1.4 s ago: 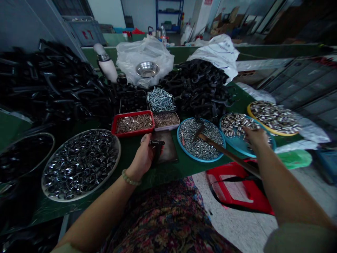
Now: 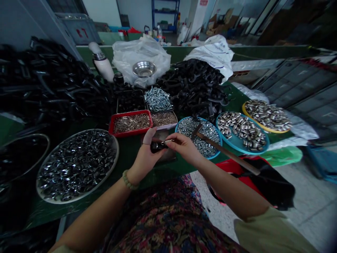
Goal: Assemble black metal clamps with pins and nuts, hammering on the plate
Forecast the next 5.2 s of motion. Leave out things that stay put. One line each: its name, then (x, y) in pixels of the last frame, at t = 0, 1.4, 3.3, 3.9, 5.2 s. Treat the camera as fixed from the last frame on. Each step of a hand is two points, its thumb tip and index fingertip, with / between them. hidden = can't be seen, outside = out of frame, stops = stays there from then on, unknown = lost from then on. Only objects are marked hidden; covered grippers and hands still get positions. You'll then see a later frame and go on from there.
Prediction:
wooden-handled hammer: (216, 145) (216, 145) (216, 145) (216, 145) (169, 145)
black metal clamp body: (157, 146) (158, 155) (150, 154) (152, 154) (154, 152)
curved black clamp arm: hidden (184, 141) (152, 144) stops
shiny silver barrel nut: (167, 143) (156, 139) (160, 147) stops
left hand: (166, 148)/(156, 128) (159, 143)/(158, 144) unknown
right hand: (166, 144)/(166, 141) (185, 128)/(182, 128) (165, 138)/(164, 139) (166, 146)/(165, 144) (166, 146)/(161, 141)

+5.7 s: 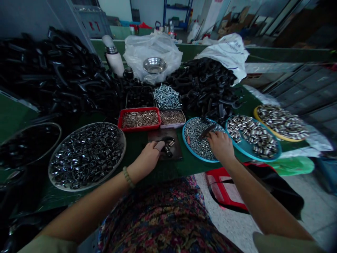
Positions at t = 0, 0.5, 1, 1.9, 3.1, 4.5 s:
wooden-handled hammer: (221, 145) (215, 133) (215, 133) (215, 133) (183, 139) (200, 142)
black metal clamp body: (165, 150) (158, 147) (158, 147) (158, 148) (160, 144) (157, 144)
curved black clamp arm: (166, 141) (169, 148) (169, 148) (167, 150) (168, 146) (169, 146)
shiny silver barrel nut: (171, 144) (165, 140) (165, 140) hidden (163, 139) (165, 139)
left hand: (160, 149)/(166, 142) (162, 133)/(159, 133) (168, 110)/(168, 112) (161, 143)/(162, 143) (160, 152)/(163, 146) (168, 116)/(168, 117)
right hand: (208, 136)/(208, 131) (172, 117)/(172, 117) (173, 115)/(172, 114) (168, 137)/(166, 137) (182, 142)/(177, 133) (197, 141)/(193, 134)

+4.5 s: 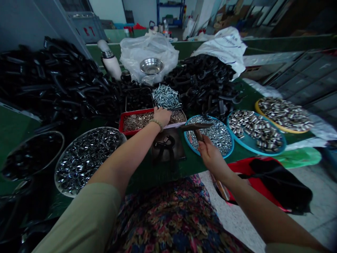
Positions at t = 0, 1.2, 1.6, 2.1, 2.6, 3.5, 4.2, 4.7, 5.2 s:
wooden-handled hammer: (202, 143) (196, 147) (187, 149) (204, 141) (220, 143) stops
black metal clamp body: (160, 147) (165, 147) (160, 147) (155, 151) (155, 150) (163, 157) (134, 154) outside hidden
curved black clamp arm: (172, 148) (172, 148) (171, 151) (171, 150) (170, 149) (181, 152) (146, 158) outside hidden
shiny silver barrel nut: (167, 141) hidden (165, 140) (165, 141) (164, 140) (171, 134) hidden hidden hidden
left hand: (169, 117)/(169, 118) (167, 148)/(169, 147) (159, 163)/(161, 151) (124, 155)/(127, 146) unknown
right hand: (200, 142)/(195, 135) (193, 148)/(189, 139) (182, 152)/(177, 141) (192, 150)/(189, 141) (172, 153)/(180, 154) (180, 151)/(182, 156) (150, 153)/(144, 146) unknown

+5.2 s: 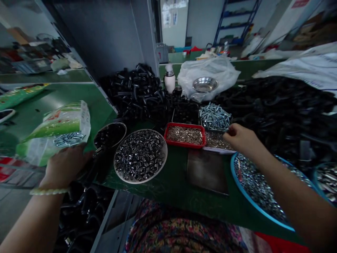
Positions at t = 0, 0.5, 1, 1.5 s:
silver bolt: (223, 136) (220, 176) (224, 158) (210, 164)
small black sleeve: hidden hidden (194, 121) (208, 167)
right hand: (223, 135)/(225, 134) (220, 176)/(217, 175) (225, 162)/(223, 159) (211, 175)/(210, 165)

